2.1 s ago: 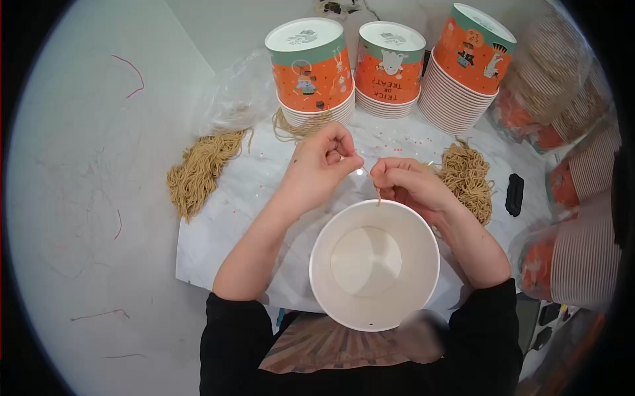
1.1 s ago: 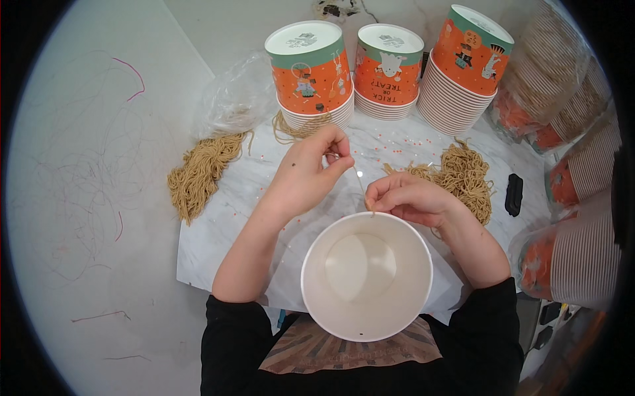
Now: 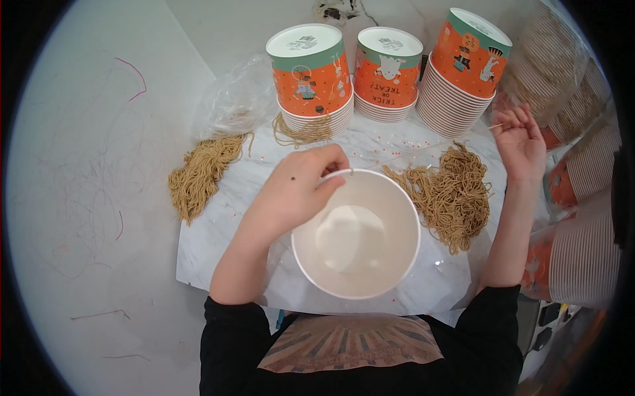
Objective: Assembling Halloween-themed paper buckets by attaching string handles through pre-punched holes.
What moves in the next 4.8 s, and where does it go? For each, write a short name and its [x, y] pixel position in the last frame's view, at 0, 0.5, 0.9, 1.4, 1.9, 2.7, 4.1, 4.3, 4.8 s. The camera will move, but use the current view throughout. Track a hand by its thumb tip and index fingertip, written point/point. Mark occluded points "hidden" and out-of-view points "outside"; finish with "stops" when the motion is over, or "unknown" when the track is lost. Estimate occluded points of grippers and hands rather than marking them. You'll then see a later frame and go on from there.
orange Halloween paper bucket: [356, 234] [345, 196] [335, 192] [335, 192] [335, 192] [335, 192] [352, 210] [354, 210] [346, 218]
tan twine string: [432, 148] [408, 179] [395, 193] [389, 203] [379, 219] [378, 221] [378, 215] [379, 217] [380, 206]
left hand: [340, 179]/[339, 170] [329, 158]/[329, 137] [379, 217]/[386, 192] [367, 206]/[369, 200] [367, 221]/[362, 218] [367, 222]/[361, 221] [359, 234]/[369, 200] [363, 237]/[375, 199] [365, 208]/[379, 197]
right hand: [526, 113]/[524, 106] [427, 175]/[429, 188] [419, 197]/[422, 204] [390, 218]/[386, 193] [392, 221]/[393, 214] [389, 225]/[389, 217] [391, 224]/[392, 212] [390, 225]/[392, 212] [394, 213]/[393, 200]

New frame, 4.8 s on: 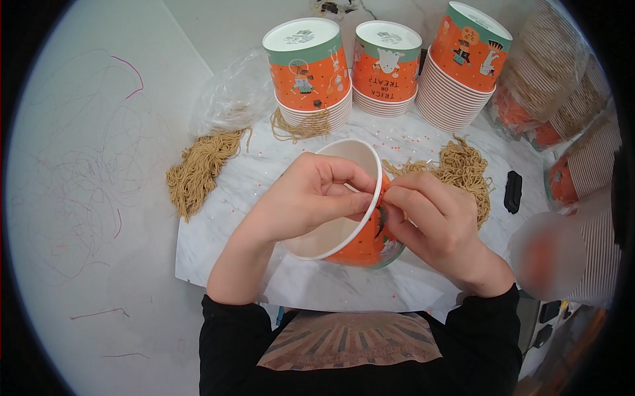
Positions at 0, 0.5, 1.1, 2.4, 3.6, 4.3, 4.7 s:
orange Halloween paper bucket: [345, 213] [365, 212] [387, 270] [383, 259] stops
tan twine string: [380, 201] [388, 186] [388, 205] [334, 253] [340, 258] stops
left hand: [365, 203]/[378, 192] [361, 184]/[365, 181] [375, 201]/[374, 199] [354, 191]/[356, 149] [365, 190]/[359, 184] [370, 189]/[373, 190] [369, 197]/[370, 193]
right hand: [394, 209]/[393, 195] [409, 191]/[408, 179] [400, 213]/[399, 202] [384, 202]/[386, 195] [386, 191]/[386, 184] [388, 201]/[391, 189] [393, 204]/[396, 194]

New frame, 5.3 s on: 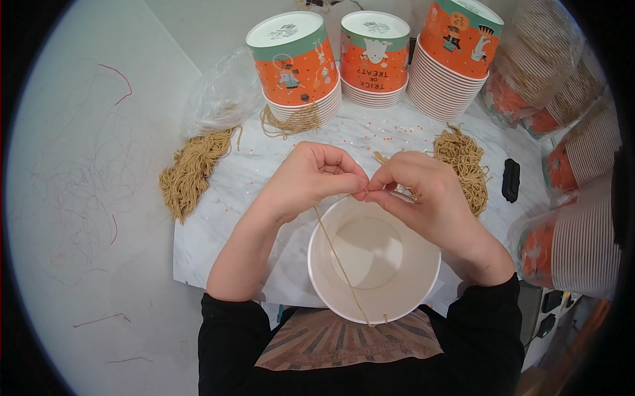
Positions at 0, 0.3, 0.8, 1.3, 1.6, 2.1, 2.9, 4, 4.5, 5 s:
orange Halloween paper bucket: [374, 257] [374, 257] [374, 257] [373, 257] [374, 255] [374, 242] [375, 246] [384, 251] [382, 244] [381, 240]
left hand: [359, 184]/[361, 183] [360, 185]/[362, 183] [360, 171]/[359, 177] [360, 183]/[365, 177] [358, 178]/[361, 170] [367, 162]/[364, 153] [366, 164]/[367, 156] [372, 168]/[373, 160] [372, 168]/[371, 158] [368, 166]/[356, 158]
right hand: [374, 199]/[381, 190] [378, 196]/[385, 187] [380, 190]/[387, 184] [376, 192]/[383, 183] [378, 186]/[381, 176] [388, 166]/[391, 157] [386, 174]/[386, 167] [387, 161]/[388, 159] [387, 166]/[388, 159] [386, 167]/[387, 159]

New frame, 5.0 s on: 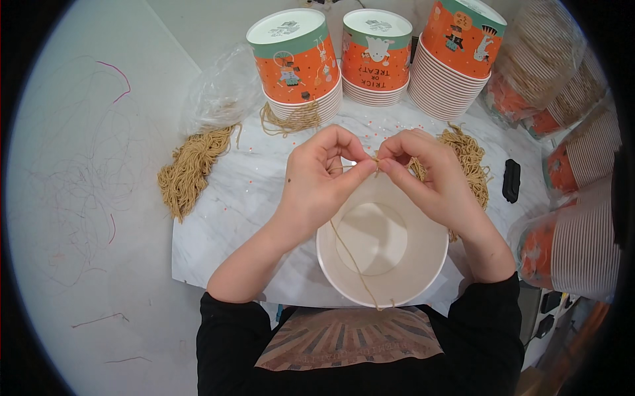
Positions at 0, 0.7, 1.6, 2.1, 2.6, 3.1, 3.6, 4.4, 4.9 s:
orange Halloween paper bucket: [382, 241] [382, 243] [380, 246] [376, 249] [372, 264] [367, 265] [367, 260] [360, 269] [360, 269]
tan twine string: [347, 250] [347, 250] [343, 245] [337, 248] [333, 254] [335, 255] [333, 253] [310, 253] [299, 241]
left hand: [370, 165]/[358, 158] [364, 182]/[366, 174] [359, 171]/[358, 172] [352, 164]/[353, 165] [352, 166]/[351, 167] [363, 167]/[359, 167] [350, 168]/[344, 168] [303, 190]/[298, 183] [314, 326]/[372, 301]
right hand: [388, 166]/[389, 159] [385, 166]/[382, 167] [378, 185]/[385, 176] [385, 188]/[388, 183] [381, 190]/[383, 193] [369, 171]/[371, 174] [371, 177]/[372, 178] [373, 200]/[368, 201] [439, 250]/[416, 232]

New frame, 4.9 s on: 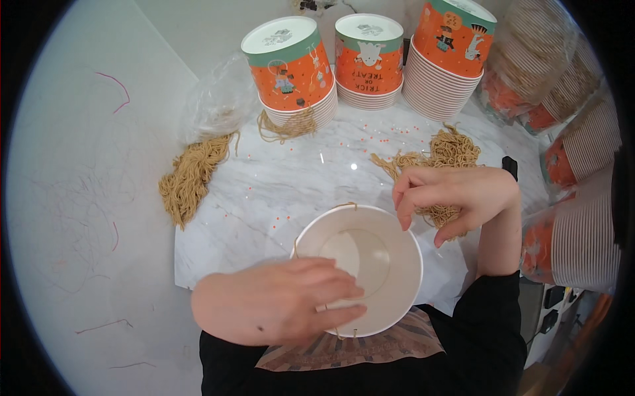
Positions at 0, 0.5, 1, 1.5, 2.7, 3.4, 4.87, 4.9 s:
orange Halloween paper bucket: [357, 270] [355, 272] [302, 139] [241, 9] [281, 60] stops
orange Halloween paper bucket: [368, 55] [368, 55] [368, 55] [368, 55] [368, 55] [368, 55] outside outside
tan twine string: [296, 245] [318, 299] hidden hidden hidden hidden hidden hidden
left hand: [313, 328]/[369, 302] [312, 318]/[318, 303] [222, 112]/[251, 91] [199, 99]/[214, 88] [251, 98]/[268, 92] [251, 108]/[255, 106] [221, 112]/[223, 110] [219, 111]/[223, 108]
right hand: [435, 249]/[411, 232] [419, 241]/[405, 227] [342, 218]/[366, 43] [270, 44]/outside [299, 68]/[306, 11] [318, 60]/[327, 11] outside outside

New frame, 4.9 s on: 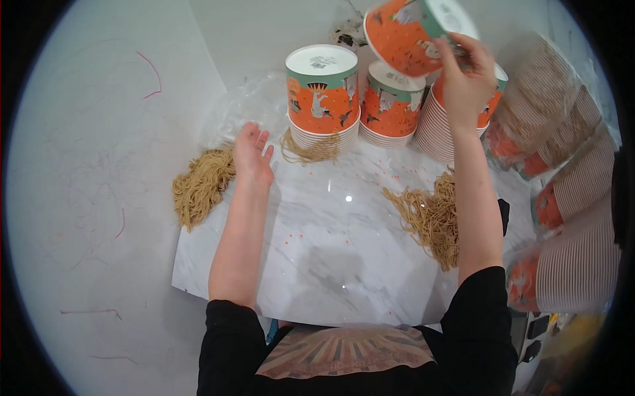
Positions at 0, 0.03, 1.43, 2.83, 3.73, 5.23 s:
orange Halloween paper bucket: [417, 33] [425, 29] [350, 171] [350, 171] [350, 171] [341, 184]
tan twine string: hidden hidden [390, 228] [345, 230] [367, 253] [354, 200]
left hand: [251, 125]/[252, 123] [251, 123]/[252, 121] [358, 241]/[333, 212] [335, 226]/[329, 224] [363, 250]/[354, 251] [353, 231]/[336, 191]
right hand: [439, 43]/[448, 36] [446, 46]/[457, 40] [403, 225]/[403, 220] [457, 213]/[452, 179] [379, 257]/[373, 247] [364, 205]/[366, 194]

